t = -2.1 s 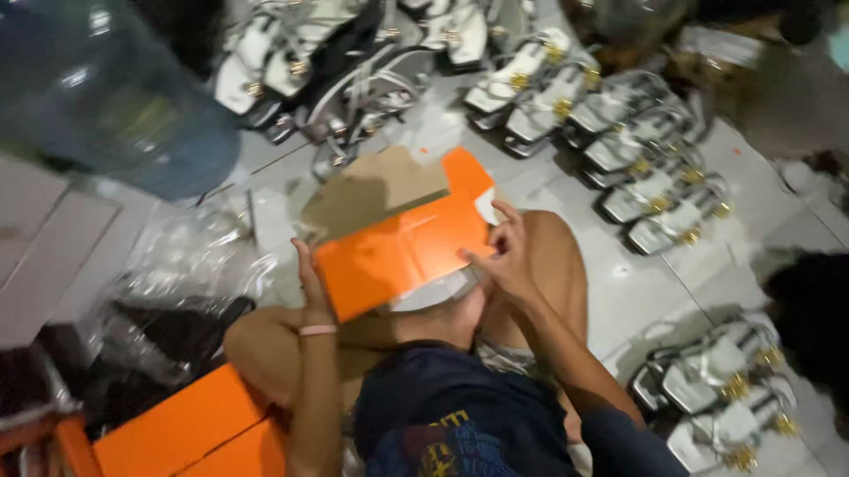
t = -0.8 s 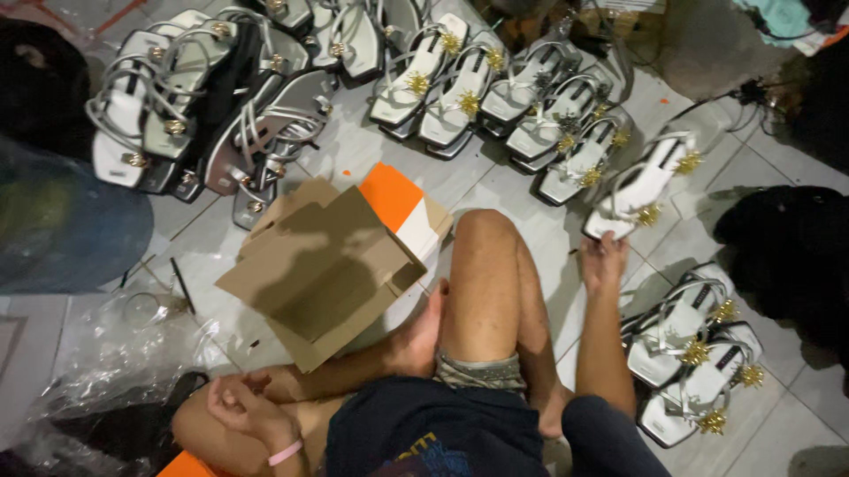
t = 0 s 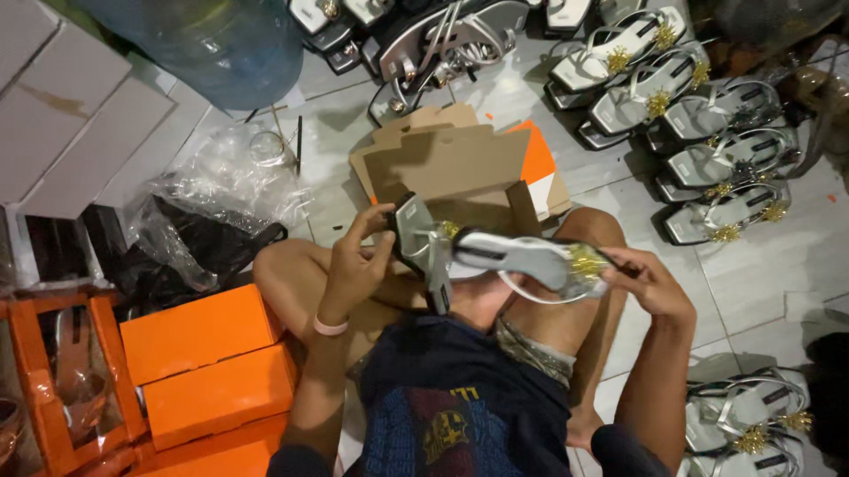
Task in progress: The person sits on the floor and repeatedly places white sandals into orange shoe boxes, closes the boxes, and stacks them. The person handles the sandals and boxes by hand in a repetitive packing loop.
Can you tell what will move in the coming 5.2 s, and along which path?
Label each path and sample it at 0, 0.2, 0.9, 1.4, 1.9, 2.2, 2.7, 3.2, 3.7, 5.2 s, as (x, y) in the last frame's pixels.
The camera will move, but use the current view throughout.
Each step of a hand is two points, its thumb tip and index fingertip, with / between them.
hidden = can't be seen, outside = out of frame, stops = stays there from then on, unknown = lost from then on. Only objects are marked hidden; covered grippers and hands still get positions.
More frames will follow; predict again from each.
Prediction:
orange shoe box: (448, 192) (448, 192) (448, 192) (448, 192) (454, 178) (460, 174) (460, 174) (460, 174) (464, 174) (460, 181)
white sandal with gold flower: (533, 262) (592, 265) (628, 232) (594, 228) (509, 218) (457, 205) (474, 191) (473, 186) (468, 188) (466, 188)
white sandal with gold flower: (424, 249) (422, 263) (434, 226) (445, 233) (458, 228) (458, 228) (458, 228) (458, 228) (458, 228) hidden
left hand: (396, 236)/(395, 207) (393, 234)/(394, 207) (384, 218)/(370, 205) (414, 249)/(405, 220) (386, 184)/(376, 176) (364, 194)/(357, 172) (429, 223)/(437, 186) (414, 196)/(425, 177) (412, 212)/(403, 186) (426, 221)/(402, 181)
right hand: (608, 273)/(595, 256) (644, 275)/(630, 262) (648, 282)/(641, 271) (627, 278)/(619, 266) (562, 247)/(560, 227) (530, 217)/(506, 197) (534, 210)/(514, 201) (528, 208)/(514, 195) (531, 202)/(526, 179) (431, 140)/(416, 90)

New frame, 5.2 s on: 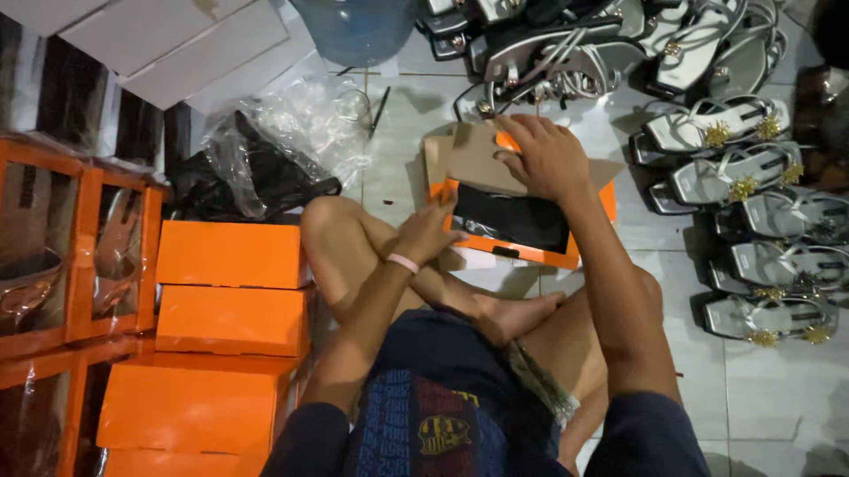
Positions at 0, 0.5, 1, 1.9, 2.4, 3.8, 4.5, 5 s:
orange shoe box: (511, 212) (509, 218) (512, 213) (508, 222) (510, 219) (208, 318) (231, 318) (231, 318)
orange shoe box: (600, 199) (600, 199) (600, 199) (600, 199) (600, 199) (600, 199) (521, 199) (514, 222)
left hand: (462, 236)/(453, 192) (470, 256)/(479, 233) (468, 252)/(479, 238) (495, 256)/(491, 250) (495, 257)/(494, 251) (224, 317)/(251, 276) (500, 244)/(506, 239) (443, 201)/(431, 166)
right hand: (497, 166)/(500, 117) (534, 262)/(522, 231) (533, 264)/(523, 238) (512, 265)/(527, 255) (511, 261)/(516, 247) (574, 218)/(578, 221) (547, 266)/(551, 261) (520, 256)/(541, 253)

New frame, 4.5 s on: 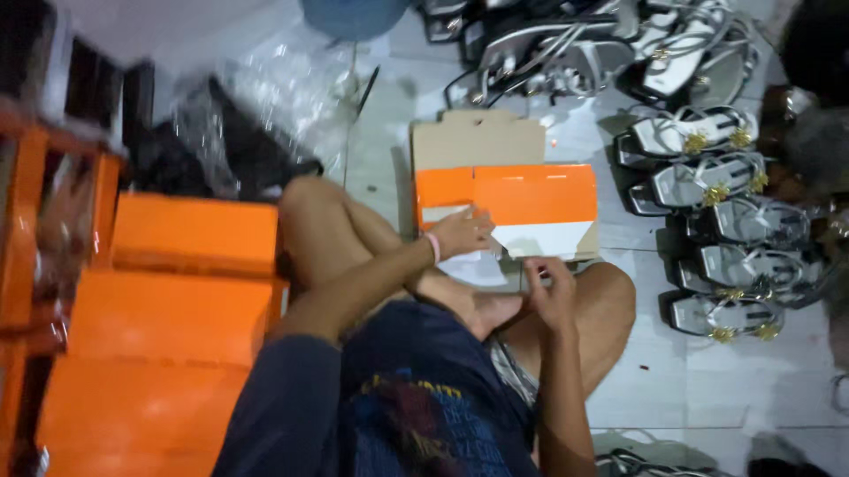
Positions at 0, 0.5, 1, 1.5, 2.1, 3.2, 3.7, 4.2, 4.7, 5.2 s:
orange shoe box: (504, 199) (483, 225) (490, 236) (487, 234) (495, 240) (500, 209) (512, 214) stops
white sandal with gold flower: (727, 315) (727, 315) (727, 315) (727, 315) (727, 315) (727, 315) (740, 318) (751, 350) (537, 315) (616, 322)
white sandal with gold flower: (714, 329) (714, 329) (714, 329) (714, 329) (714, 329) (714, 329) (742, 326) outside (630, 254) (538, 227)
left hand: (481, 243)/(486, 237) (430, 197)/(420, 160) (462, 231)/(477, 208) (477, 213)/(479, 178) (492, 232)/(483, 215) (470, 146)/(467, 146) (379, 198)/(377, 194) (391, 196)/(380, 185) (524, 241)/(538, 214) (469, 225)/(475, 206)
right hand: (526, 266)/(529, 262) (502, 255)/(521, 253) (509, 237)/(527, 238) (548, 259)/(559, 241) (551, 252)/(591, 232) (556, 276)/(572, 252) (725, 318)/(719, 314) (709, 368)/(723, 371) (598, 347)/(593, 321) (646, 373)/(646, 350)

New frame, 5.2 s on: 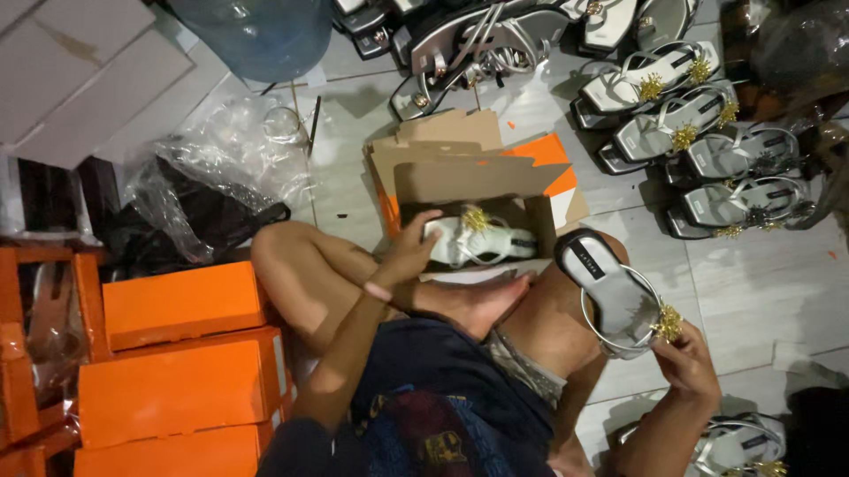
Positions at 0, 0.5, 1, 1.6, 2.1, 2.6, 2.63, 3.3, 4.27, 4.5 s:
orange shoe box: (475, 209) (475, 209) (475, 209) (474, 222) (466, 193) (465, 195) (465, 195) (462, 200) (459, 212) (456, 212)
white sandal with gold flower: (613, 291) (510, 256) (477, 237) (476, 236) (461, 210) (461, 210) (461, 210) (461, 210) hidden hidden
white sandal with gold flower: (478, 240) (447, 264) (447, 264) (447, 264) (447, 264) (447, 264) (447, 264) (447, 264) hidden hidden
left hand: (437, 237)/(438, 216) (445, 267)/(452, 213) (428, 249)/(432, 226) (424, 249)/(424, 220) (398, 235)/(396, 188) (420, 240)/(402, 200) (422, 244)/(400, 196) (428, 236)/(402, 202) (424, 253)/(432, 237) (427, 257)/(432, 241)
right hand: (650, 339)/(646, 316) (580, 285)/(575, 264) (526, 264)/(520, 251) (543, 246)/(549, 219) (539, 235)/(546, 196) (520, 241)/(530, 190) (520, 240)/(531, 190) (472, 189)/(501, 136) (491, 254)/(475, 224) (489, 258)/(476, 228)

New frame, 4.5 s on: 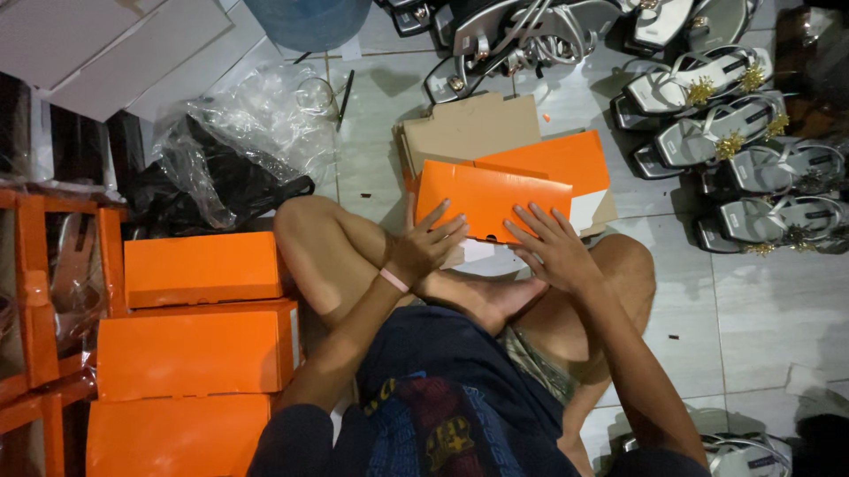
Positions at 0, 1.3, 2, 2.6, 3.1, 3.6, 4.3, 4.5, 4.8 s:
orange shoe box: (492, 203) (494, 208) (494, 204) (218, 229) (182, 257) (176, 271) stops
orange shoe box: (540, 156) (540, 156) (540, 156) (540, 156) (540, 156) (540, 156) (540, 156) (504, 185) (534, 167)
left hand: (455, 246)/(462, 230) (481, 245)/(475, 231) (497, 239)/(504, 192) (223, 262)/(226, 196) (220, 271)/(215, 225) (275, 280)/(263, 250) (475, 237)/(492, 231) (481, 239)/(492, 235) (479, 250)/(477, 230)
right hand: (518, 253)/(508, 221) (497, 250)/(510, 241) (502, 247)/(510, 239) (560, 193)/(556, 199) (413, 289)/(405, 277) (328, 350)/(308, 323) (469, 305)/(468, 292) (471, 309)/(464, 293) (517, 270)/(530, 235)

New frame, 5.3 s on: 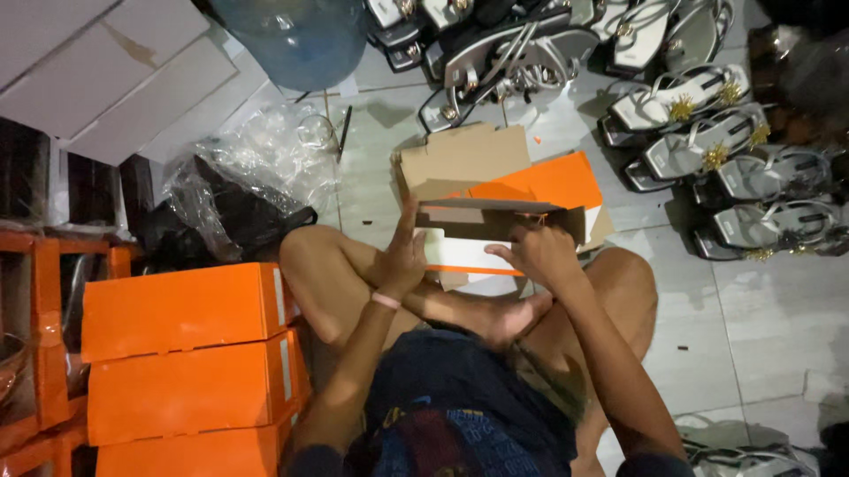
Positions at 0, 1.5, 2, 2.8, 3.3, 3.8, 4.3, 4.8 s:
orange shoe box: (497, 238) (497, 241) (505, 230) (520, 206) stops
white sandal with dark flower: (777, 224) (777, 224) (777, 224) (777, 224) (825, 227) (644, 269) (588, 274) (611, 276)
white sandal with dark flower: (761, 241) (761, 241) (761, 241) (761, 241) (815, 241) (624, 193) (501, 220) (514, 242)
left hand: (425, 236)/(415, 202) (464, 236)/(449, 218) (424, 182)/(440, 179) (405, 215)/(398, 210) (405, 244)/(402, 240) (530, 238)/(529, 188) (472, 208)/(469, 188) (487, 243)/(490, 205)
right hand: (495, 250)/(522, 241) (530, 234)/(560, 211) (573, 280)/(612, 268) (725, 233)/(719, 225) (752, 241)/(772, 240) (679, 322)/(683, 298) (648, 311)/(637, 287) (646, 323)/(639, 294)

